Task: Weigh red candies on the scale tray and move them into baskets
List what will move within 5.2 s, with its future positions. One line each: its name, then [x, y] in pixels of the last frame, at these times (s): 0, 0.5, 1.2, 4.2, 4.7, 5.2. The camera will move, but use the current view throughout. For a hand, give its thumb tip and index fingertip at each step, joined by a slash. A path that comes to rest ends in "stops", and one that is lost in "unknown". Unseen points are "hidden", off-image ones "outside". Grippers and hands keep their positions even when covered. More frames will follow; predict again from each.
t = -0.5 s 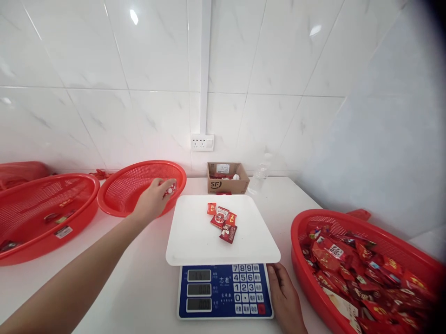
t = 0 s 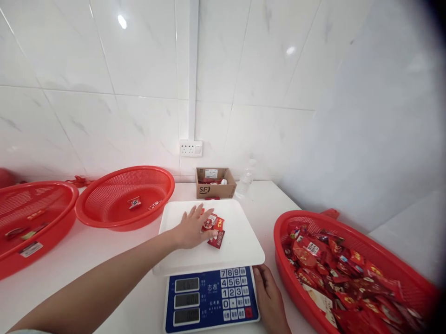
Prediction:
handful of small red candies: [216, 229] [209, 218] [159, 188] [144, 207] stops
cream and maroon snack packet: [319, 302] [319, 302] [319, 302] hidden hidden [306, 255]
left hand: [217, 232]/[212, 210] [226, 236]/[221, 230] [167, 187]/[165, 183] [163, 247]/[165, 241] unknown

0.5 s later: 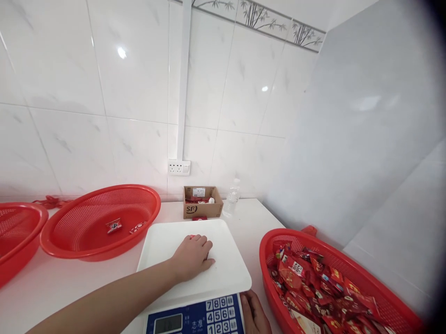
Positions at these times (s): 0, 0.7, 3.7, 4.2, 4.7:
handful of small red candies: [195, 241] [144, 208] [126, 231] stops
cream and maroon snack packet: [307, 324] [307, 324] hidden hidden [290, 278]
left hand: [212, 260]/[207, 254] [153, 208]/[151, 203] [143, 279]/[146, 271] unknown

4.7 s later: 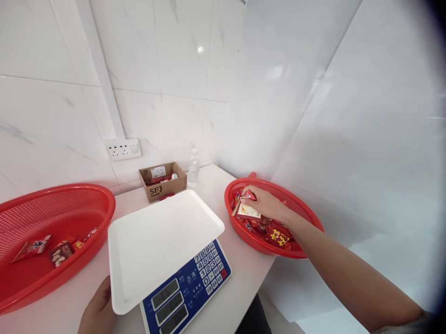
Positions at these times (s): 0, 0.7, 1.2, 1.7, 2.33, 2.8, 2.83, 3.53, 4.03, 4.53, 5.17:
cream and maroon snack packet: [247, 211] [176, 252] [176, 252] [176, 252] [176, 252] [176, 252] [176, 252] [176, 252] [176, 252] [169, 245] [166, 244]
small pinkish-red candy: [249, 195] [180, 226] stops
red jujube packet: hidden hidden hidden hidden hidden hidden hidden [195, 237] [183, 239] [183, 234] [183, 230]
small orange-red candy: hidden hidden hidden hidden [248, 213] [247, 218] [248, 215] [195, 209] [156, 223] stops
right hand: [242, 200]/[243, 199] [237, 206]/[233, 198] [243, 227]/[235, 209] [239, 223]/[232, 208] [244, 219]/[247, 221] [246, 222]/[247, 225] [247, 219]/[248, 222] [193, 213]/[185, 211] [171, 258]/[169, 223] [150, 258]/[146, 223] [186, 222]/[187, 209]

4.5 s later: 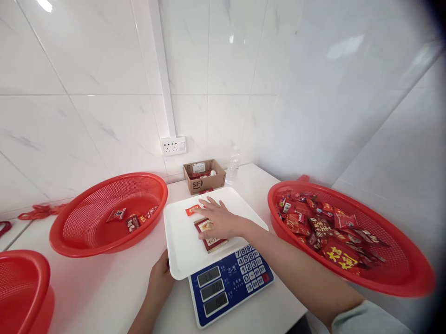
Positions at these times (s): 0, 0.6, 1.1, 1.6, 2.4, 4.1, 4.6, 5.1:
left hand: [180, 261]/[180, 243] [176, 260]/[179, 244] [175, 262]/[180, 257] [177, 257]/[182, 248] [179, 259]/[184, 252] unknown
right hand: [198, 240]/[192, 210] [230, 215]/[229, 203] [257, 246]/[252, 229] [276, 276]/[273, 263] [276, 275]/[273, 265] [318, 249]/[305, 242] [302, 244]/[290, 237] [307, 225]/[298, 225]

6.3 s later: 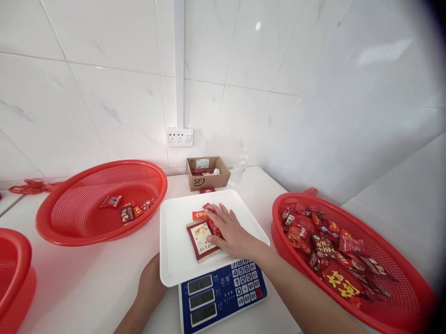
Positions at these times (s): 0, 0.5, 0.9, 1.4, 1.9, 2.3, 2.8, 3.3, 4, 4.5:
cream and maroon snack packet: [202, 239] [203, 242] [206, 246] [212, 244] [213, 241] stops
small pinkish-red candy: [208, 207] [208, 207] [208, 207] [208, 207] [208, 207] [208, 207] [202, 204] [214, 220] hidden hidden
red jujube packet: [214, 228] hidden hidden hidden [225, 223] [219, 221] [222, 227] [222, 227] [222, 227] [223, 223]
small orange-red candy: [238, 231] [238, 231] [238, 231] [238, 231] [238, 227] [209, 215] [213, 212] [217, 209] stops
right hand: [206, 238]/[205, 210] [199, 253]/[194, 224] [201, 260]/[194, 228] [216, 250]/[199, 238] [247, 230]/[231, 218] [236, 220]/[220, 215] [202, 207]/[200, 204] [224, 217]/[210, 217] [212, 232]/[212, 216] [214, 242]/[214, 218]

